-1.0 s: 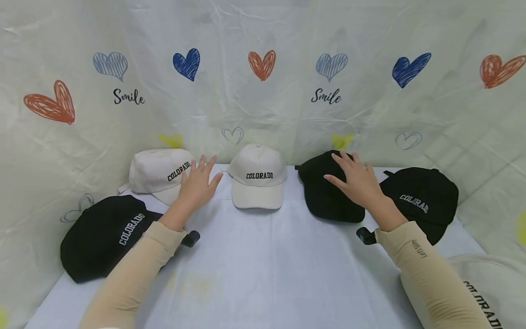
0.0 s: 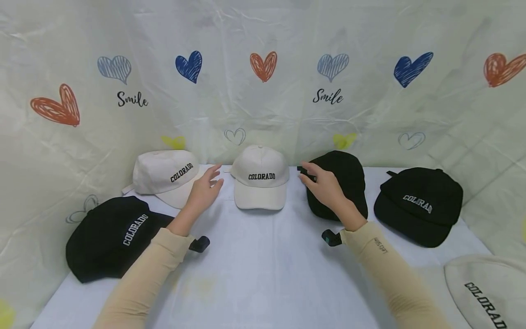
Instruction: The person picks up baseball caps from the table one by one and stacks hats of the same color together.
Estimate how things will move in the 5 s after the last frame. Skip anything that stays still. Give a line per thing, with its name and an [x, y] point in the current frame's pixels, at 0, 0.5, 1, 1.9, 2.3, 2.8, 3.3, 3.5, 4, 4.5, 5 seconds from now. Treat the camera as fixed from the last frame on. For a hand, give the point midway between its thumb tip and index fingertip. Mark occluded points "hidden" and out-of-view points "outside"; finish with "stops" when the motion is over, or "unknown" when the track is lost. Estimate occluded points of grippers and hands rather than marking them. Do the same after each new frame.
left hand: [227, 171] [225, 174] [228, 180] [237, 184] [237, 183] [239, 187] [239, 189] [238, 188] [237, 189] [235, 192] [234, 196]
right hand: [307, 170] [297, 183] [294, 186] [292, 187] [292, 185] [290, 188] [288, 190] [287, 190] [286, 191] [286, 193] [286, 196]

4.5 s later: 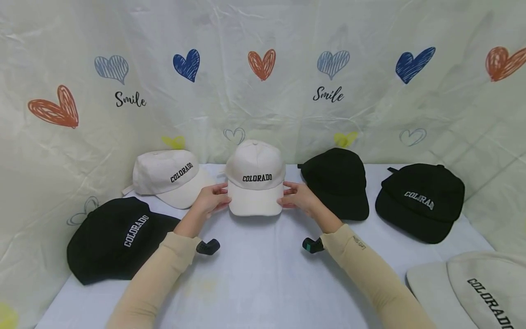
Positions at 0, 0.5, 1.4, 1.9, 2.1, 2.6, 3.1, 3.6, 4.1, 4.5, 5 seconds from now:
white COLORADO baseball cap: [256, 178] [256, 181] [254, 189] [254, 194] [253, 197] [250, 201] [249, 207] [248, 213] [249, 218] [251, 222] [251, 224]
left hand: [235, 191] [235, 195] [233, 203] [232, 208] [231, 210] [227, 215] [226, 219] [224, 223] [224, 228] [225, 232] [226, 234]
right hand: [287, 191] [287, 195] [286, 202] [287, 207] [286, 210] [283, 216] [283, 220] [283, 228] [286, 232] [289, 235] [291, 235]

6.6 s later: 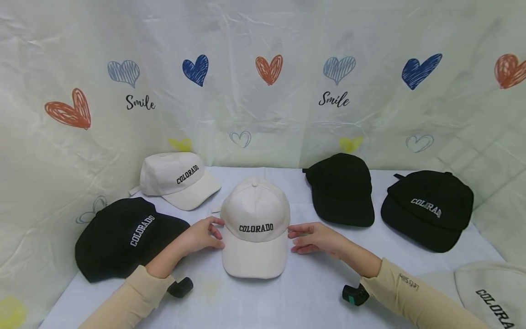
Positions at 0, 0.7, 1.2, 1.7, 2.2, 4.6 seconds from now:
left hand: [230, 236] [222, 217] [207, 186] [199, 179] [189, 176] [174, 195]
right hand: [296, 236] [306, 224] [304, 192] [270, 165] [230, 152] [224, 173]

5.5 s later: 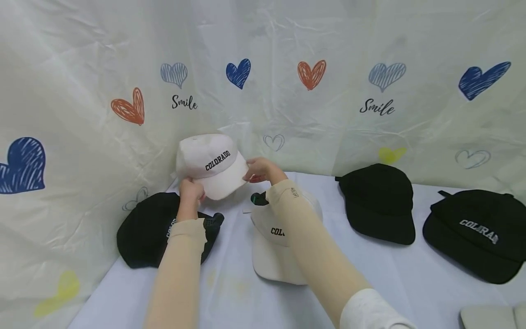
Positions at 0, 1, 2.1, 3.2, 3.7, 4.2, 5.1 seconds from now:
white COLORADO baseball cap: [211, 164] [218, 153] [239, 151] [272, 160] [284, 166] [290, 175] [297, 189]
left hand: [203, 183] [205, 173] [222, 169] [250, 175] [259, 178] [265, 185] [269, 198]
right hand: [252, 171] [257, 162] [279, 166] [312, 180] [325, 186] [331, 198] [337, 207]

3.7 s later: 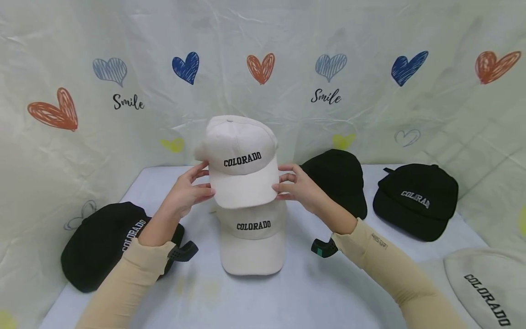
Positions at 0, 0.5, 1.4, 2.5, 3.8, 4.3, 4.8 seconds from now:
white COLORADO baseball cap: [240, 162] [248, 170] [258, 183] [256, 196] [255, 215] stops
left hand: [218, 176] [225, 182] [230, 195] [227, 207] [228, 222] [227, 226] [227, 227]
right hand: [283, 177] [290, 188] [296, 196] [291, 211] [290, 224] [290, 227] [289, 229]

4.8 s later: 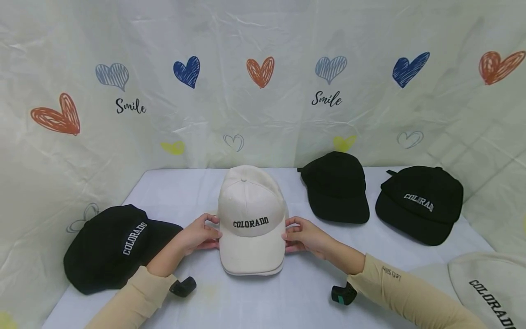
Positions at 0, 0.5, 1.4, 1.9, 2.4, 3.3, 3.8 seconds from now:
left hand: [227, 230] [228, 232] [228, 231] [224, 224] [222, 192] [283, 180] [315, 197]
right hand: [289, 232] [290, 233] [290, 233] [297, 231] [313, 221] [358, 201] [375, 218]

